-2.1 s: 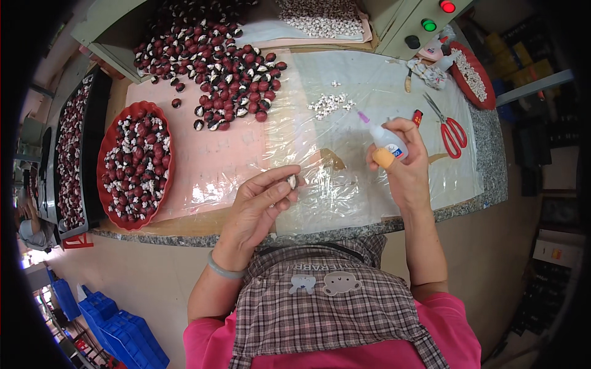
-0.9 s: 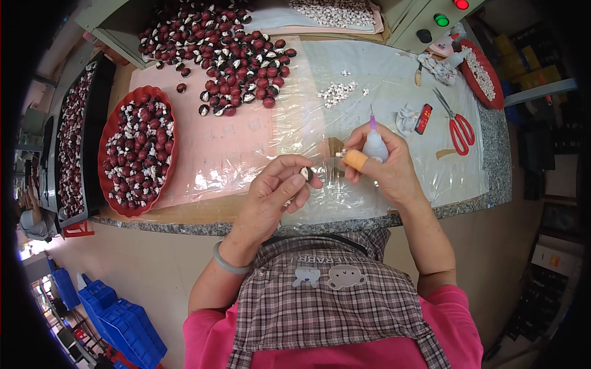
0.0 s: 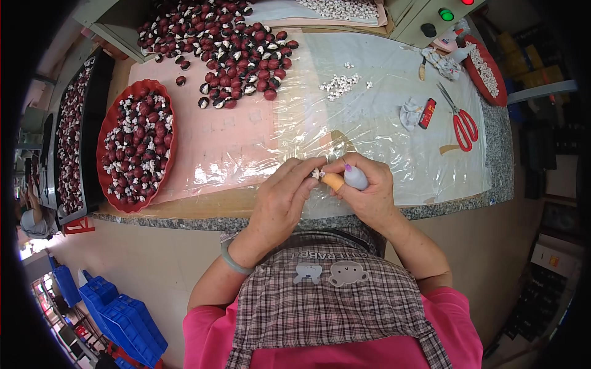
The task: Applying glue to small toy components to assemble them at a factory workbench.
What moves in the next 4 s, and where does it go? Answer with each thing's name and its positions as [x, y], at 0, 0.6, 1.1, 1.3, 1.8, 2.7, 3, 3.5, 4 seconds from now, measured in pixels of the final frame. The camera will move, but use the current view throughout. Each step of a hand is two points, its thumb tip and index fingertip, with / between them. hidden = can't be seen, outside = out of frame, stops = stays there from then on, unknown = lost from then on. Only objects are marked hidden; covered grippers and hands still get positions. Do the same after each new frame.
glue bottle with purple nozzle: [355, 177] [356, 166] [367, 166] [371, 163] [376, 154] [374, 165] [373, 166] [382, 162] [407, 97]
maroon, black and white toy body: [314, 175] [313, 167] [267, 129] [250, 115] hidden hidden hidden hidden hidden
maroon, black and white toy body: [270, 94] [270, 94] [270, 94] [275, 102] [302, 153] [311, 164] [313, 165] [311, 161] [308, 162]
tiny white cross-shaped piece: [318, 173] [316, 163] [267, 132] [249, 121] hidden hidden hidden hidden hidden
left hand: [313, 181]/[320, 161] [308, 170]/[315, 158] [270, 102]/[265, 89] [274, 105]/[269, 98] [293, 151]/[307, 146] [303, 159]/[317, 152] [305, 159]/[319, 154] [302, 159]/[316, 152] [299, 162]/[315, 151]
right hand: [326, 180]/[329, 169] [327, 171]/[324, 153] [341, 170]/[340, 154] [345, 169]/[344, 151] [365, 160]/[372, 133] [371, 168]/[380, 133] [361, 172]/[375, 138] [370, 170]/[385, 141] [389, 102]/[391, 87]

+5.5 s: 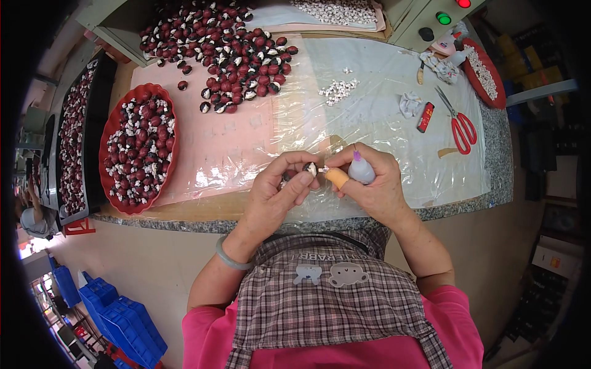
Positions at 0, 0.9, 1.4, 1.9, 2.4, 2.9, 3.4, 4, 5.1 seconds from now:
glue bottle with purple nozzle: [361, 169] [369, 163] [372, 166] [370, 160] [366, 154] [383, 147] [380, 160] [374, 162] [340, 113]
maroon, black and white toy body: [289, 175] [272, 165] [276, 165] [280, 164] [280, 171] [276, 164] [277, 166] [281, 168] [263, 174]
maroon, black and white toy body: [311, 170] [275, 142] [284, 148] [293, 154] [291, 161] hidden hidden hidden hidden
maroon, black and white toy body: [274, 88] [274, 88] [276, 88] [299, 136] [298, 149] [303, 156] [306, 159] [309, 162] [291, 164]
tiny white cross-shaped piece: [284, 184] [268, 175] [273, 175] [277, 175] [275, 181] [269, 169] [270, 172] [274, 174] [261, 177]
tiny white cross-shaped piece: [323, 170] [274, 138] [282, 149] [290, 160] [284, 168] hidden hidden hidden hidden
left hand: [309, 173]/[316, 158] [272, 140]/[280, 129] [273, 96]/[269, 80] [290, 139]/[306, 126] [289, 147]/[300, 136] [300, 158]/[307, 140] [305, 164]/[310, 147] [309, 166]/[313, 151] [290, 168]/[295, 153]
right hand: [333, 178]/[330, 162] [337, 167]/[336, 144] [345, 167]/[343, 151] [341, 164]/[341, 150] [360, 162]/[359, 141] [375, 153]/[382, 121] [380, 165]/[389, 126] [365, 170]/[377, 132] [335, 117]/[332, 103]

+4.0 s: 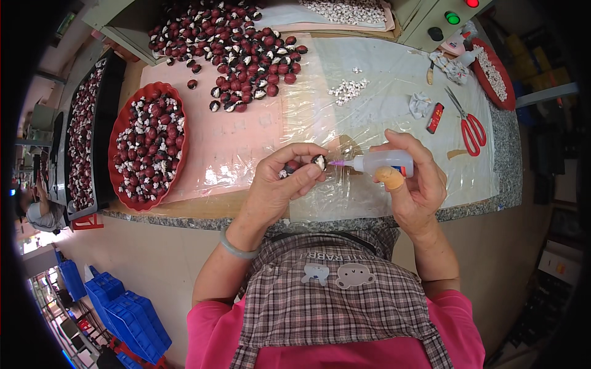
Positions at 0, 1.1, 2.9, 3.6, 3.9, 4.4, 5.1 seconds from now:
glue bottle with purple nozzle: [383, 163] [350, 113] [350, 173] [370, 161] [376, 163] [373, 153] [387, 158]
maroon, black and white toy body: [290, 168] [273, 173] hidden hidden hidden hidden hidden
maroon, black and white toy body: [319, 162] [301, 164] [309, 173] hidden hidden hidden hidden
maroon, black and white toy body: [228, 107] [228, 107] [228, 107] [228, 107] [229, 106] [263, 134] [311, 168]
tiny white cross-shaped piece: [284, 173] [270, 176] hidden hidden hidden hidden hidden
left hand: [318, 166]/[323, 151] [299, 168]/[305, 153] [312, 178]/[315, 162] [152, 130]/[148, 106] [231, 112]/[232, 101] [261, 136]/[261, 124] [306, 173]/[310, 153]
right hand: [374, 172]/[387, 133] [345, 117]/[342, 103] [318, 175]/[324, 168] [344, 170]/[343, 154] [347, 171]/[347, 155] [365, 162]/[366, 140] [377, 169]/[389, 126]

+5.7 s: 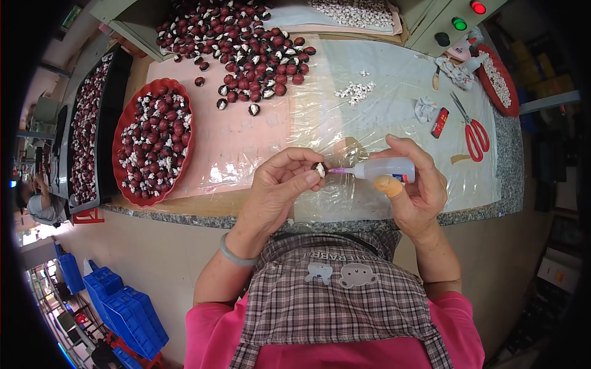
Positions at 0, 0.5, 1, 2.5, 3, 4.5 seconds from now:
glue bottle with purple nozzle: [384, 170] [397, 162] [380, 112] [369, 117] [369, 113] [358, 177]
right hand: [378, 177]/[390, 134] [387, 171]/[400, 140] [368, 119]/[370, 103] [363, 128]/[364, 111] [367, 120]/[367, 107] [339, 175]/[340, 170]

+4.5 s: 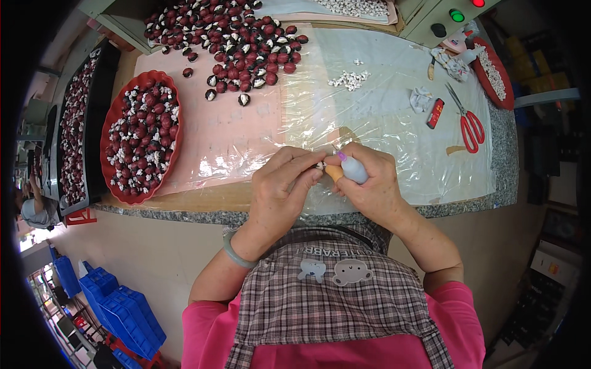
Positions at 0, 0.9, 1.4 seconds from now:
glue bottle with purple nozzle: [353, 169] [370, 162] [381, 145]
maroon, black and white toy body: [244, 100] [243, 97] [297, 139]
left hand: [316, 172]/[321, 154] [244, 105]/[235, 94] [287, 143]/[294, 126]
right hand: [333, 167]/[333, 162] [345, 173]/[344, 150] [370, 153]/[369, 132]

